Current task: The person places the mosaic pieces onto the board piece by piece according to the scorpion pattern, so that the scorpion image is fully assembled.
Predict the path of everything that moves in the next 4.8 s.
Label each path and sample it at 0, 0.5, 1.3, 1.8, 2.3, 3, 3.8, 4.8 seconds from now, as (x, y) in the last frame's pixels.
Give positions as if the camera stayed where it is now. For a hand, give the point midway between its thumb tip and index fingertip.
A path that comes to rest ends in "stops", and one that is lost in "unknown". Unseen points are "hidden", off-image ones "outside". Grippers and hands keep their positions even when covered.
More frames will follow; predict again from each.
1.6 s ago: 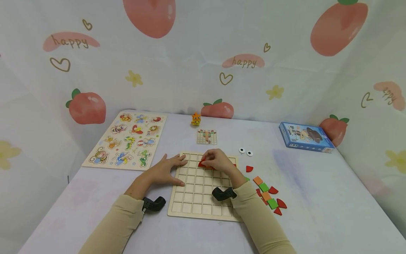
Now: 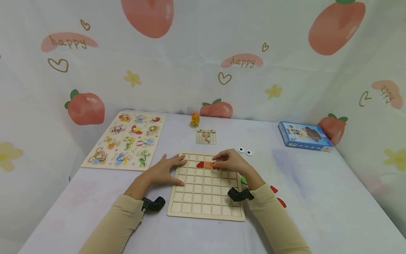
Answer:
green square mosaic piece: (244, 181) (244, 181) (244, 181) (244, 181) (244, 180) (234, 171) (205, 162) (192, 163)
right hand: (211, 164) (232, 170) (244, 183) (245, 183) (244, 183) (233, 170) (204, 161) (190, 162)

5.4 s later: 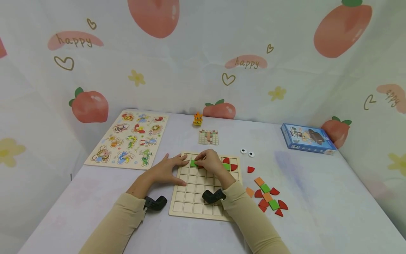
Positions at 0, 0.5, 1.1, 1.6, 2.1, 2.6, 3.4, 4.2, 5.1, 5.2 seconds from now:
red quarter-circle mosaic piece: (251, 169) (251, 169) (251, 169) (251, 169) (251, 169) (250, 169) (249, 167) (227, 157) (202, 152) (201, 152)
right hand: (192, 163) (197, 162) (223, 160) (240, 161) (246, 167) (247, 170) (245, 170) (223, 158) (198, 152) (198, 152)

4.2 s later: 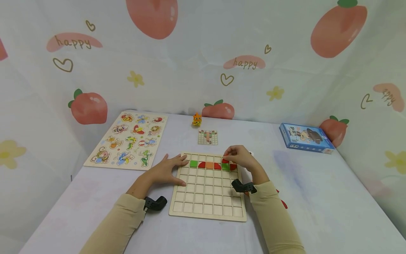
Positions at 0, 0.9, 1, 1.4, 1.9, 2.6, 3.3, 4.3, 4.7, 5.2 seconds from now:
red quarter-circle mosaic piece: (226, 157) (201, 152) (200, 152) (194, 156) stops
right hand: (222, 158) (198, 152) (197, 152) (192, 154) (195, 155) (191, 157) (192, 157) (228, 166) (248, 170) (266, 185)

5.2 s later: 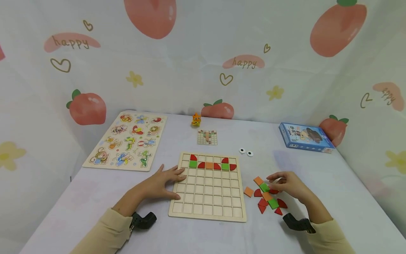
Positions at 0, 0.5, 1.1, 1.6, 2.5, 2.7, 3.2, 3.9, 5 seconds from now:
red quarter-circle mosaic piece: (273, 191) (273, 190) (275, 189) (264, 178) (221, 167) (211, 165) (190, 162) (185, 163) (185, 163)
right hand: (266, 185) (271, 191) (272, 193) (261, 181) (219, 168) (210, 166) (189, 162) (183, 162) (183, 163)

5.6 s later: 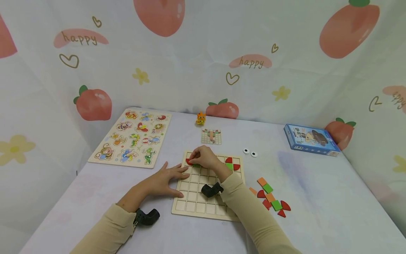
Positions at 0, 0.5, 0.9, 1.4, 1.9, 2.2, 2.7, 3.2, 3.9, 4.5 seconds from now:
round white eye piece: (254, 154) (254, 154) (254, 154) (254, 154) (254, 154) (254, 154) (254, 154) (253, 154) (235, 152) (219, 158)
left hand: (185, 187) (185, 186) (186, 179) stops
right hand: (187, 162) (189, 161) (203, 160) (236, 166) (261, 177) (266, 179) (258, 159) (253, 155) (234, 152) (218, 158)

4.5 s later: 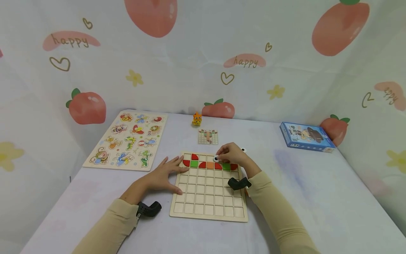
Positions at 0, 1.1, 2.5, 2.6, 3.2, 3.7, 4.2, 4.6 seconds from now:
round white eye piece: (244, 150) hidden (237, 148) (235, 148) (217, 153) (204, 155) (202, 157) (202, 158)
right hand: (215, 158) (218, 155) (234, 148) (231, 148) (214, 151) (202, 154) (200, 157) (200, 158)

